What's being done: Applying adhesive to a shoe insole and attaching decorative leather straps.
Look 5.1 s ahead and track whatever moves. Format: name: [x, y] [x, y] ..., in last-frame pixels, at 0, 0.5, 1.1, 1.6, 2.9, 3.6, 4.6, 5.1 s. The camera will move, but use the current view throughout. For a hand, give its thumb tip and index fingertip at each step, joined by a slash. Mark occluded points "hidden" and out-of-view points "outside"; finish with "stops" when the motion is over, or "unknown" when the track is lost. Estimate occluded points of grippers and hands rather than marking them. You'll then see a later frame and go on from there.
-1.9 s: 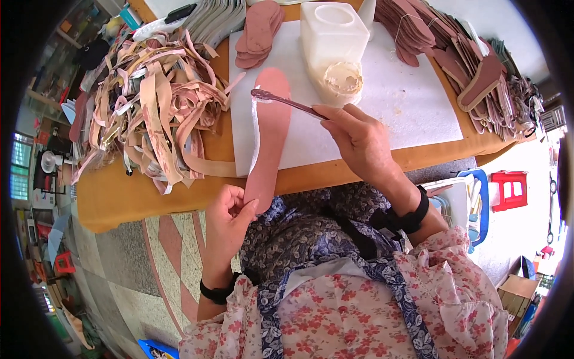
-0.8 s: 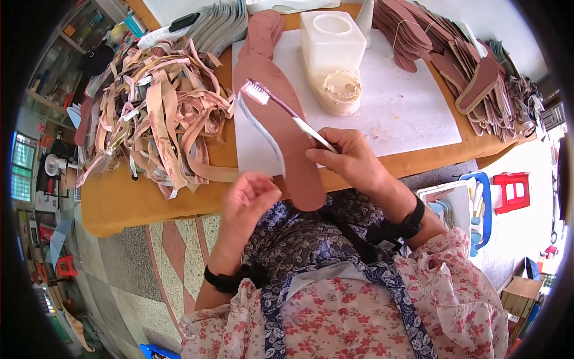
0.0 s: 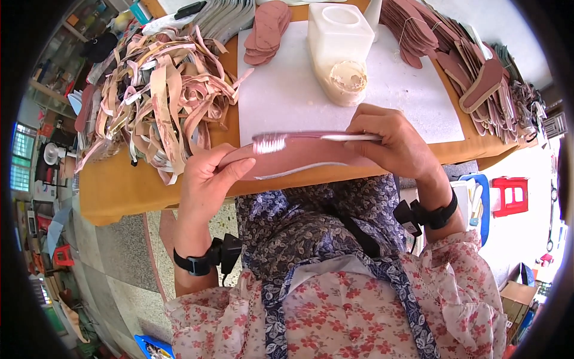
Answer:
reddish-brown shoe insole: [296, 158] [280, 153] [279, 149] [281, 152] [265, 140] [269, 145] [250, 141] [260, 142]
purple and white toothbrush: [314, 137] [351, 94] [301, 162] [360, 131] [355, 143] [384, 117] [391, 89] [388, 87]
left hand: [251, 164]/[249, 160] [228, 182]/[224, 169] [241, 180]/[231, 193] [240, 183]/[233, 194] [215, 181]/[221, 170] [215, 185]/[221, 172] [197, 185]/[200, 174] [209, 178]/[210, 168]
right hand: [351, 144]/[347, 133] [391, 130]/[381, 103] [352, 186]/[323, 166] [381, 161]/[365, 139] [367, 167]/[362, 147] [392, 145]/[387, 127] [393, 111]/[389, 99] [395, 113]/[396, 95]

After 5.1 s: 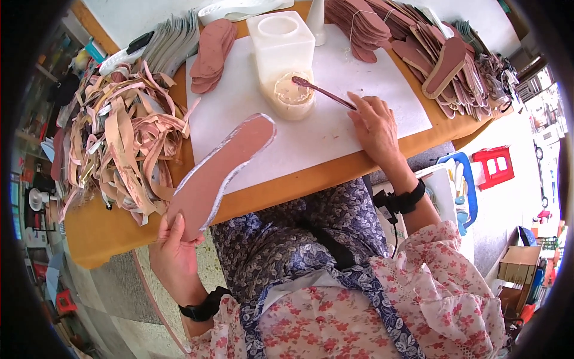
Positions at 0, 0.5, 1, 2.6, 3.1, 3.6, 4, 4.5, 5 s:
reddish-brown shoe insole: [218, 171] [236, 176] [250, 189] [331, 128] [329, 128] [330, 125] [326, 126] [289, 135] [284, 133]
purple and white toothbrush: [330, 95] [296, 107] stops
tan leather strap: [114, 138] [114, 138] [114, 138] [113, 128] [121, 122] [155, 94] [157, 116] [171, 138] [188, 136]
left hand: [175, 215]/[175, 204] [198, 194]/[202, 191] [221, 201]/[218, 201] [134, 145]/[130, 135] [161, 119]/[163, 113] [136, 113]/[137, 106] [152, 137]/[155, 125] [176, 138]/[196, 135] [180, 141]/[173, 118]
right hand: [353, 115]/[350, 96] [359, 123]/[361, 102] [314, 161]/[305, 138] [350, 144]/[366, 80] [346, 143]/[360, 84] [346, 141]/[360, 85] [344, 143]/[355, 87] [322, 149]/[323, 96] [315, 144]/[315, 93]

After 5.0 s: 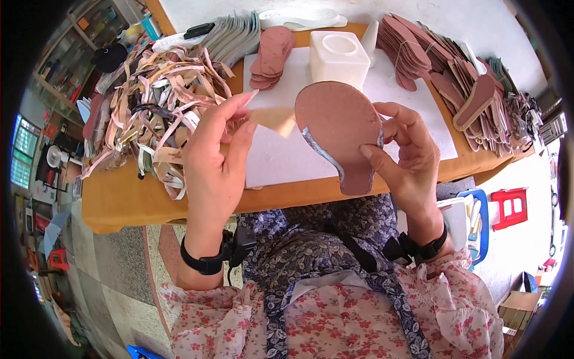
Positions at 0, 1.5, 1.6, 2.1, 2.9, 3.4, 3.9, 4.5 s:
reddish-brown shoe insole: [343, 135] [347, 136] [346, 137] [346, 138] [330, 144] [325, 147] [322, 148] [318, 146]
tan leather strap: [260, 118] [276, 131] [272, 136] [283, 133] [292, 124] [292, 132] [293, 140] [290, 139]
left hand: [249, 122]/[246, 100] [270, 145]/[277, 139] [268, 145]/[274, 141] [280, 135]/[280, 134] [287, 138]/[283, 139] [292, 142]/[287, 137] [284, 138]/[288, 135] [285, 138]/[287, 128]
right hand: [366, 148]/[373, 106] [363, 144]/[372, 105] [363, 143]/[372, 105] [362, 143]/[371, 106] [343, 139]/[351, 106] [338, 140]/[345, 111] [337, 146]/[345, 113] [333, 152]/[341, 113]

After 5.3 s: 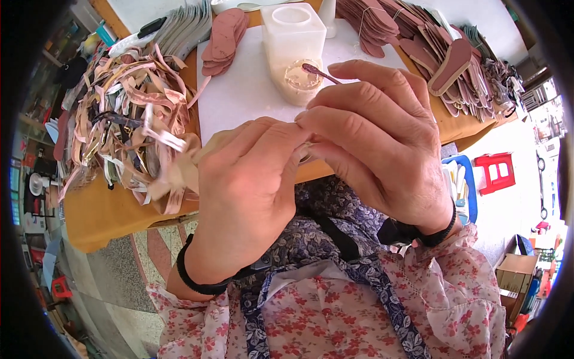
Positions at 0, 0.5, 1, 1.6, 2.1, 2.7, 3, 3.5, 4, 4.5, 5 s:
reddish-brown shoe insole: [307, 153] [311, 150] [321, 137] [301, 142] [300, 142] [303, 141] [303, 141] [301, 133] [281, 141] [292, 134] [284, 140]
tan leather strap: [193, 163] [304, 145] [281, 137] [273, 127] [275, 126] [282, 127] [285, 130] [281, 127] [276, 136] [274, 131] [277, 135]
left hand: [289, 150]/[304, 131] [276, 145]/[286, 136] [247, 154]/[252, 137] [230, 138]/[245, 113] [237, 134]/[246, 113] [250, 133]/[257, 114] [257, 135]/[266, 120] [238, 141]/[251, 129] [249, 141]/[257, 133] [231, 146]/[244, 133] [237, 147]/[248, 134]
right hand: [320, 152]/[322, 118] [327, 143]/[334, 125] [340, 122]/[348, 114] [346, 121]/[346, 111] [347, 119]/[346, 113] [341, 124]/[343, 119] [346, 123]/[346, 118] [344, 122]/[343, 112] [309, 138]/[303, 124] [327, 128]/[326, 114] [318, 138]/[318, 130]

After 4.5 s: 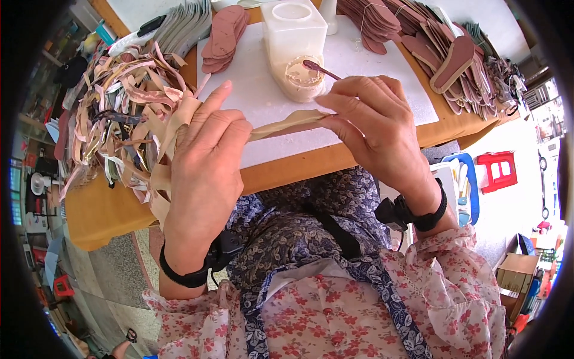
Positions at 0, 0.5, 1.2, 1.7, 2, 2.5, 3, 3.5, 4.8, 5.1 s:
reddish-brown shoe insole: [291, 130] [283, 137] [273, 137] [272, 144] [269, 150] [274, 155] [267, 154] [267, 154] [264, 147] [263, 147]
tan leather strap: [274, 127] [276, 132] [249, 126] [249, 128] [250, 132] [251, 137] [245, 134] stops
left hand: [231, 143]/[243, 129] [237, 144]/[247, 131] [187, 148]/[201, 127] [176, 145]/[189, 125] [172, 148]/[190, 124] [170, 159]/[185, 137] [165, 149]/[175, 137] [168, 155]/[174, 145] [173, 156]/[175, 151] [175, 165]/[178, 159]
right hand: [328, 124]/[327, 110] [319, 134]/[318, 127] [342, 131]/[337, 123] [341, 127]/[340, 122] [341, 127]/[339, 124] [340, 124]/[340, 120] [342, 126]/[340, 121] [343, 122]/[341, 118] [333, 115]/[330, 112] [330, 118]/[326, 115]

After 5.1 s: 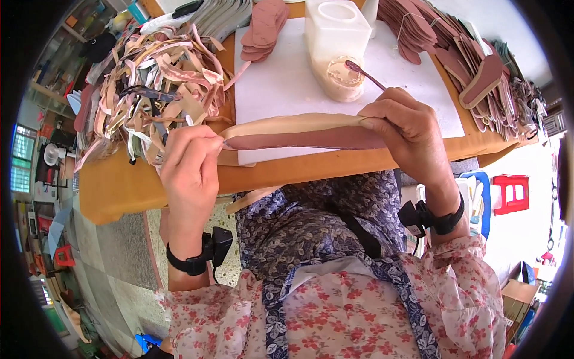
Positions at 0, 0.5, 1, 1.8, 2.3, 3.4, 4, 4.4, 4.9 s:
reddish-brown shoe insole: [307, 139] [309, 142] [324, 143] [335, 144] [336, 138] [222, 49] [196, 48] [191, 55] [190, 59]
tan leather strap: [287, 124] [294, 131] [315, 132] [330, 131] [330, 129] [208, 99] [222, 109] [222, 111] [225, 121]
left hand: [212, 146]/[217, 139] [243, 141]/[246, 128] [283, 141]/[286, 135] [307, 141]/[313, 128] [308, 139]/[313, 129] [168, 20]/[190, 18] [146, 41]/[160, 28] [149, 52]/[160, 48] [149, 55]/[162, 53]
right hand: [372, 121]/[369, 117] [377, 131]/[367, 121] [368, 132]/[364, 123] [358, 131]/[354, 122] [360, 133]/[359, 124] [344, 121]/[339, 96] [262, 150]/[251, 151] [270, 144]/[271, 165] [269, 147]/[274, 167]

